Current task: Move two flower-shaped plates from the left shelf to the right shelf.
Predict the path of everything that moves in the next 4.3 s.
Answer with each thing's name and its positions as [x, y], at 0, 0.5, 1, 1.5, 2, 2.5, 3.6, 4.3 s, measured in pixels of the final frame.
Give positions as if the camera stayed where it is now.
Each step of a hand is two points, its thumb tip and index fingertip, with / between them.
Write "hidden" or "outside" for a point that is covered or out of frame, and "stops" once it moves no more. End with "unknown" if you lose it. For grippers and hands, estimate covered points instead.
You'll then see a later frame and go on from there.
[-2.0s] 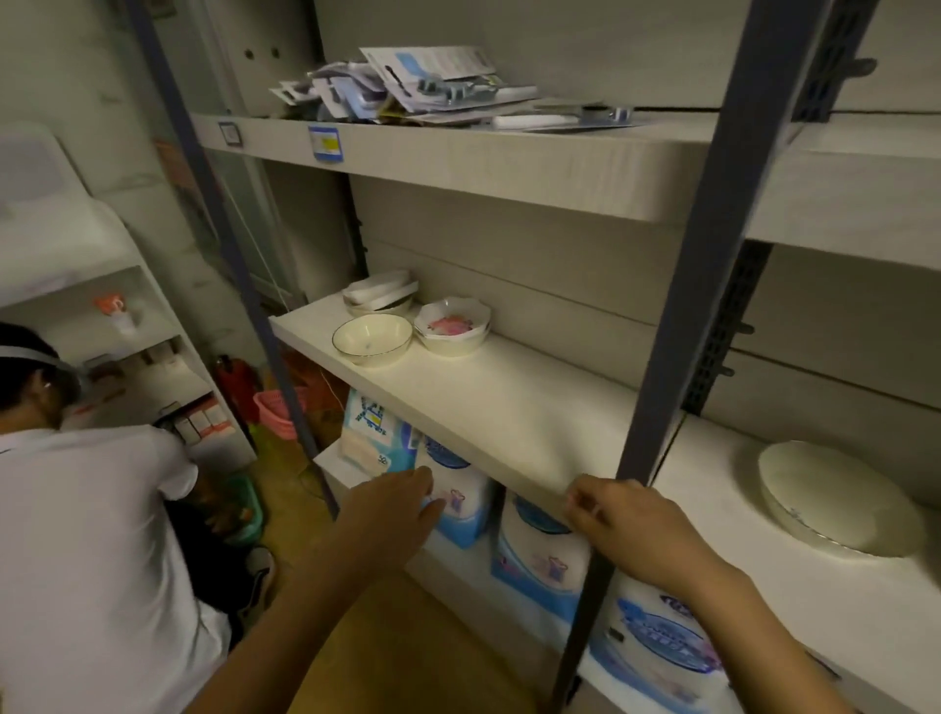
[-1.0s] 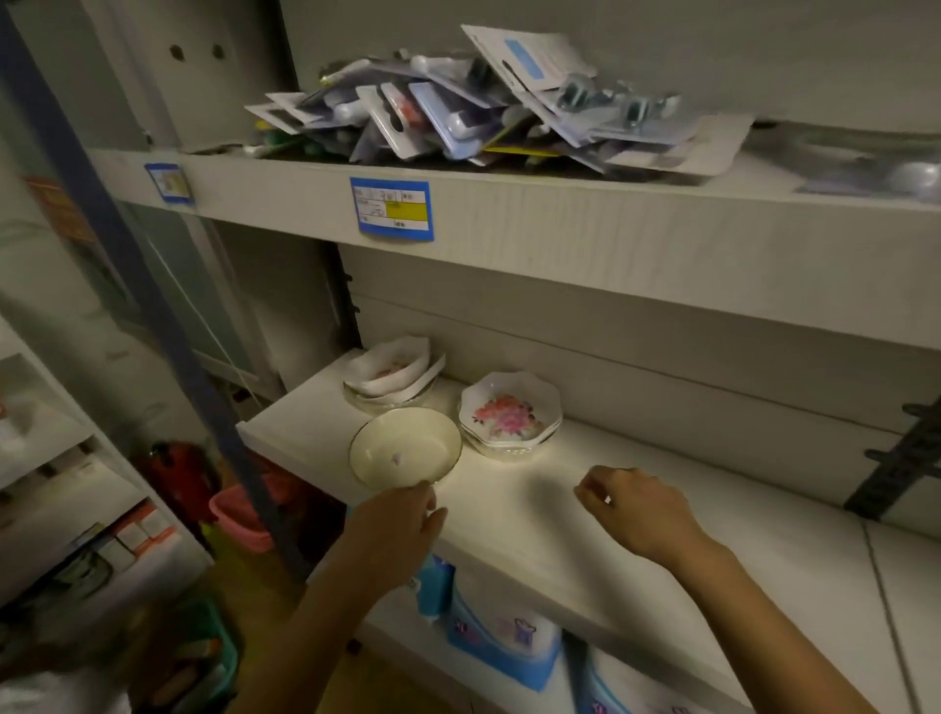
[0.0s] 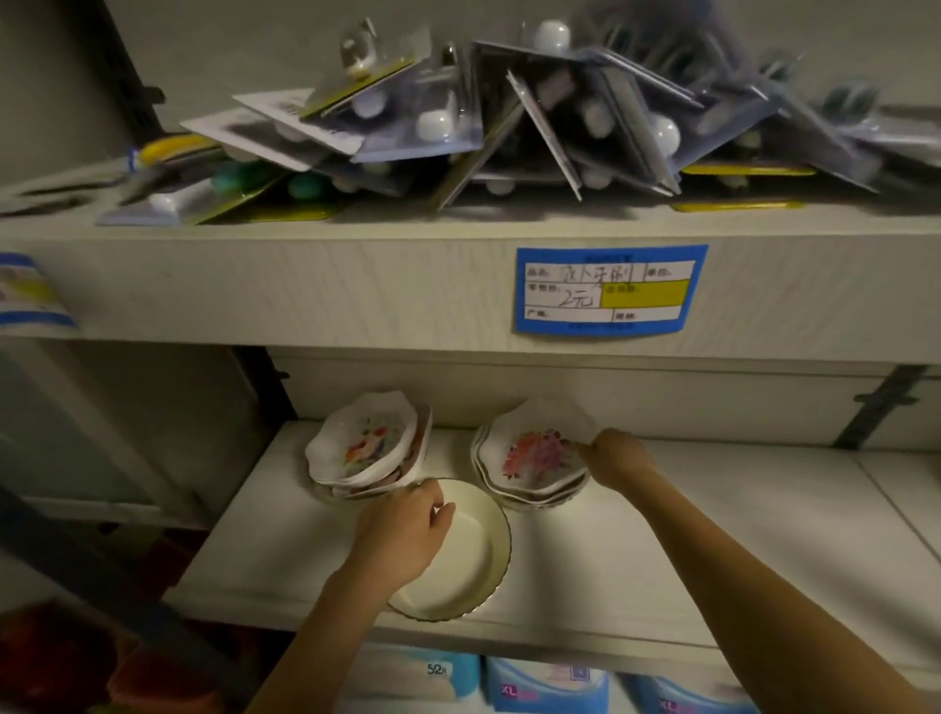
white flower-shaped plate with pink and orange peonies: [538, 448] [642, 450] [686, 482] [727, 493] outside outside outside outside
white flower-shaped plate with pink and orange peonies: hidden [527, 456] [533, 456] [529, 444] [719, 506] outside outside outside
left hand: [453, 493]/[443, 500] [502, 463]/[472, 485] [477, 458]/[473, 463] [483, 430]/[473, 444] [632, 474]/[614, 501] outside outside outside
right hand: [577, 441]/[593, 457] [710, 468]/[717, 508] [757, 508]/[760, 551] [804, 538]/[793, 579] outside outside outside outside

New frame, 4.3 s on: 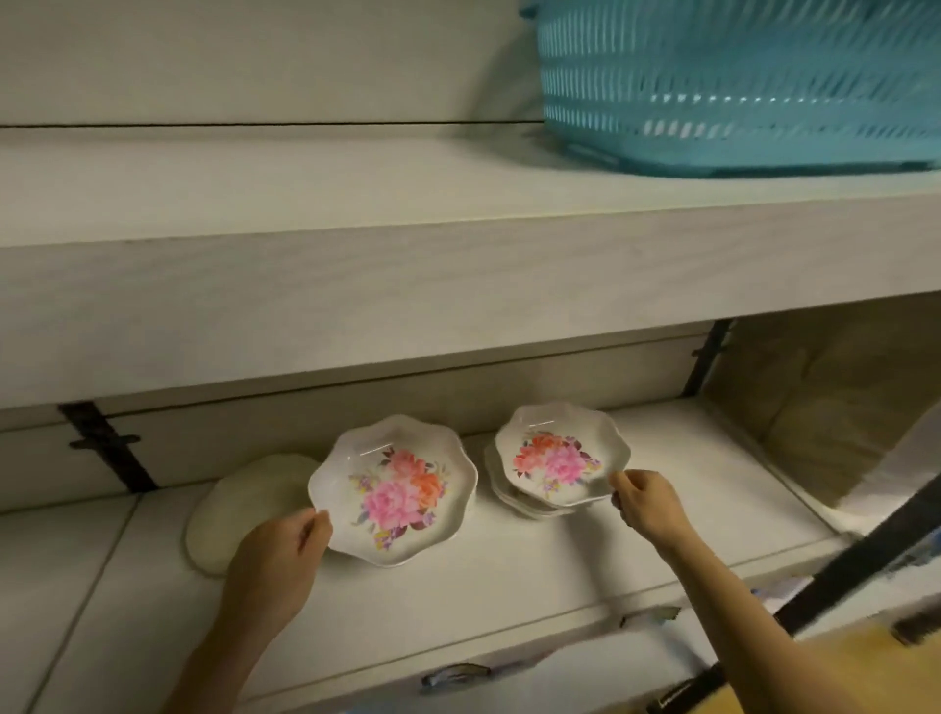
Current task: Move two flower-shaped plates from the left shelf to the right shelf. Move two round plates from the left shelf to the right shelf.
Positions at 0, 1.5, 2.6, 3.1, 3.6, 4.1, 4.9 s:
white flower-shaped plate with pink and orange peonies: [393, 490] [544, 454] stops
left hand: [323, 512]/[302, 556] [471, 463]/[466, 456] outside outside outside outside outside
right hand: [614, 478]/[614, 506] [601, 470]/[602, 490] outside outside outside outside outside

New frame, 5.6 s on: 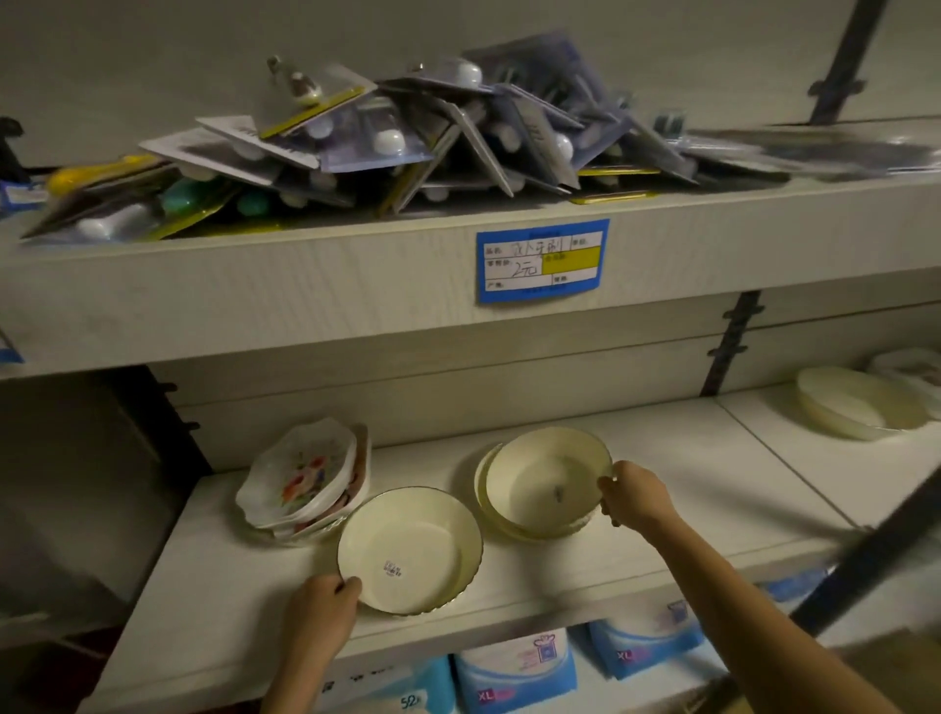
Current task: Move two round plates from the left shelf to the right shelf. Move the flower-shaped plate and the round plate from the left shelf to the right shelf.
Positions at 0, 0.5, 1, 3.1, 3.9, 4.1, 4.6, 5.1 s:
cream round plate with gold rim: [410, 551] [518, 505] [864, 596] outside [862, 391] [852, 398] stops
cream round plate with gold rim: [548, 480] [746, 509] outside [874, 391] hidden hidden hidden hidden
left hand: [351, 583]/[349, 612] [461, 514]/[460, 551] [817, 581]/[808, 625] outside [874, 404]/[924, 421] [879, 393]/[887, 427] outside outside
right hand: [608, 481]/[605, 502] [829, 543]/[814, 563] outside [919, 394]/[913, 408] outside outside outside outside

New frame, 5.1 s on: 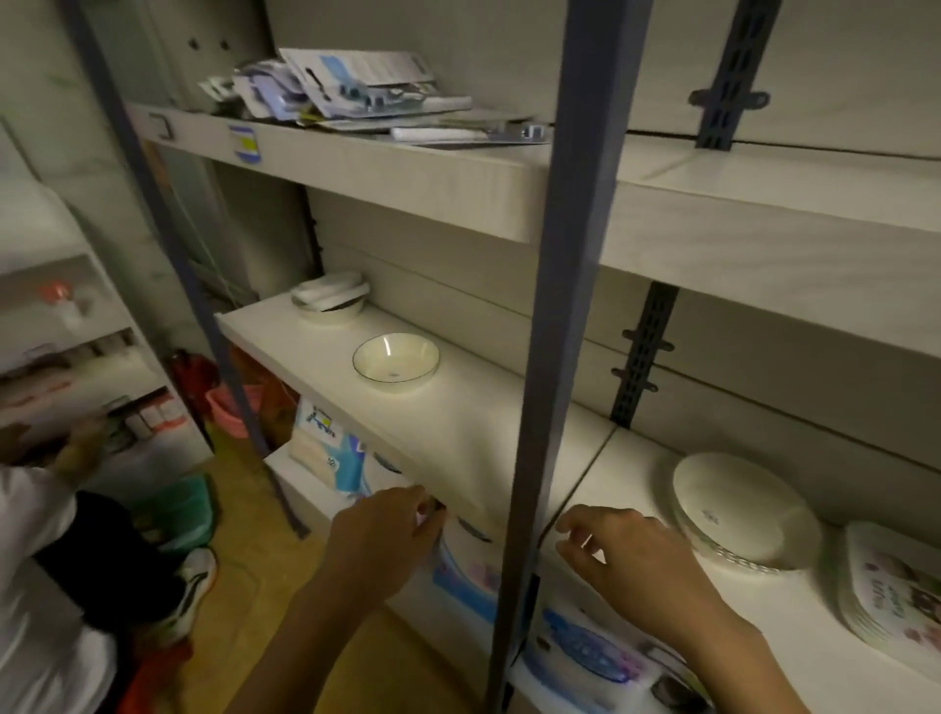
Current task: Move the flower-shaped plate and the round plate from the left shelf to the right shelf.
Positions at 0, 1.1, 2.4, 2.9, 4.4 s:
cream round plate with gold rim: [396, 359] [396, 359] [333, 332] [317, 324] outside
white flower-shaped plate with multicolored bouquet: [326, 286] [326, 286] [322, 285] [306, 264] [436, 618]
left hand: [453, 498]/[438, 506] [287, 338]/[286, 347] [297, 290]/[296, 297] [287, 263]/[286, 279] [405, 532]/[389, 563]
right hand: [553, 530]/[543, 522] [383, 363]/[401, 369] [347, 358]/[347, 360] [329, 353]/[332, 355] outside

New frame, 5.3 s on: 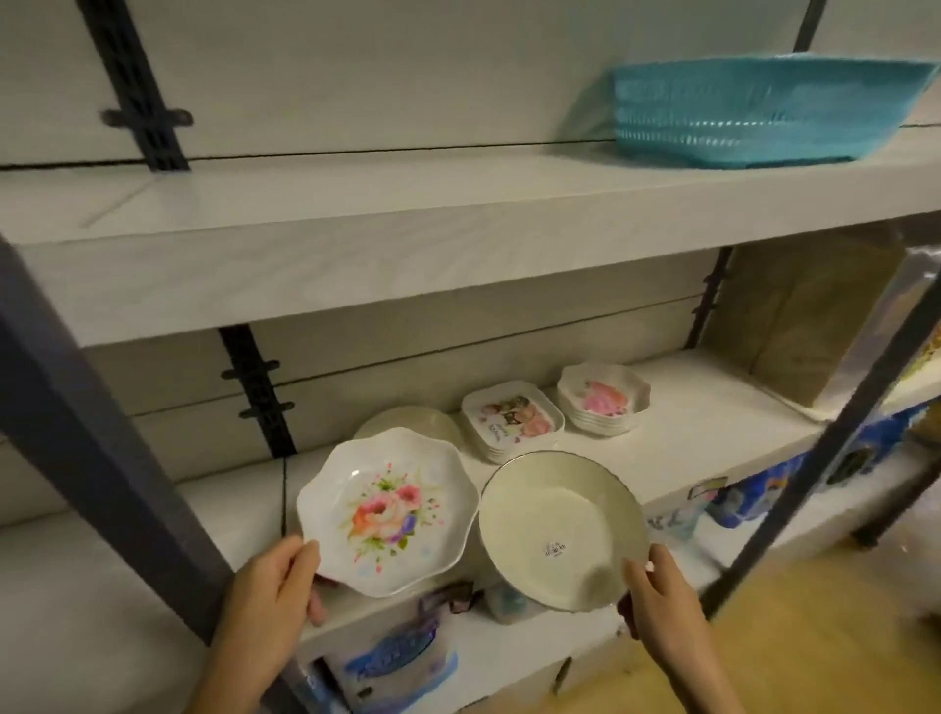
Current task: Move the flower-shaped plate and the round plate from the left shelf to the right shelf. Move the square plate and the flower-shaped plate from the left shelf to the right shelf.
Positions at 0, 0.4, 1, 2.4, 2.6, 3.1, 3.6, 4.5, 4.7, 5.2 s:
cream round plate with gold rim: [563, 530] [464, 440] [411, 441] stops
white flower-shaped plate with multicolored bouquet: [388, 511] [337, 514] [340, 483] [603, 384] stops
left hand: [316, 545]/[329, 584] [286, 568]/[316, 581] [298, 532]/[331, 546] [589, 384]/[594, 404] [602, 386]/[583, 395] [532, 492]/[524, 512] outside outside outside outside
right hand: [628, 558]/[621, 560] [520, 438]/[519, 448] [460, 434]/[458, 448] [710, 378]/[696, 384] [689, 385]/[674, 390] [601, 437]/[579, 444] [426, 594]/[399, 595] outside outside outside

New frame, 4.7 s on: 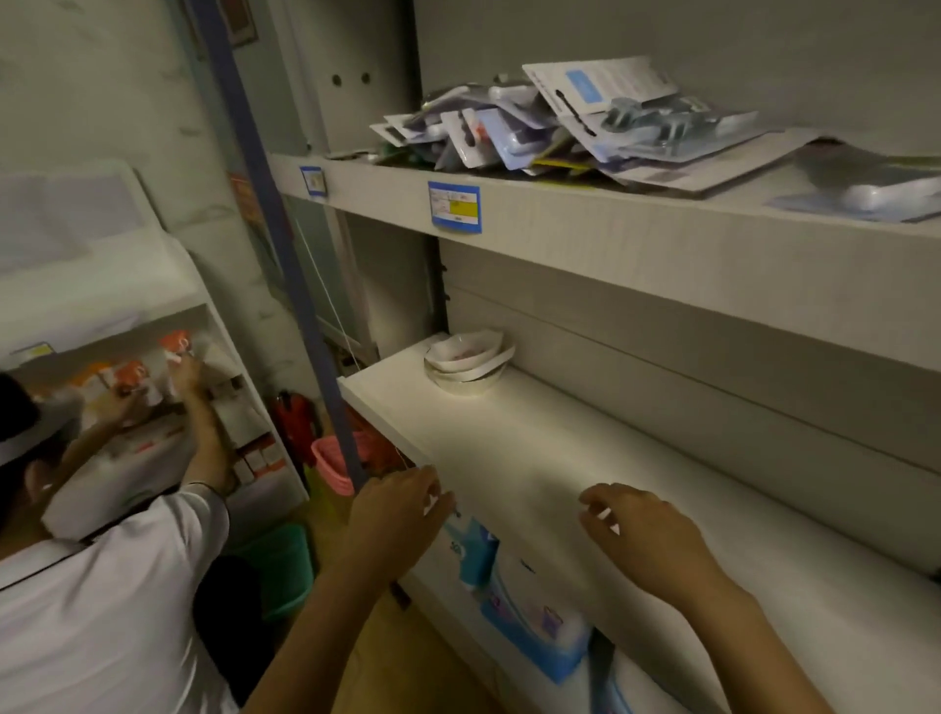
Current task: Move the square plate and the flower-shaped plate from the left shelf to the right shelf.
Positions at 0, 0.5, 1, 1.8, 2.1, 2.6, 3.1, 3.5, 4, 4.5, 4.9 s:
white flower-shaped plate with pink and orange peonies: [463, 350] [463, 350] [463, 350] [466, 348] [493, 330] [532, 383] [570, 426] [691, 652] hidden hidden hidden
square plate with pink cartoon dog print: [482, 365] [482, 365] [482, 365] [482, 365] [482, 365] [480, 361] [506, 363] [596, 477] outside outside outside
left hand: [453, 483]/[444, 494] [432, 375]/[426, 379] [414, 351]/[414, 357] [406, 349]/[398, 356] [420, 347]/[423, 355] [450, 357]/[451, 359] [475, 337]/[475, 343] [560, 414]/[554, 423] outside outside outside
right hand: [578, 501]/[570, 484] [507, 404]/[512, 402] [478, 333]/[492, 358] [492, 337]/[493, 347] [522, 330]/[523, 348] [560, 391]/[563, 419] [599, 463]/[570, 477] outside unknown

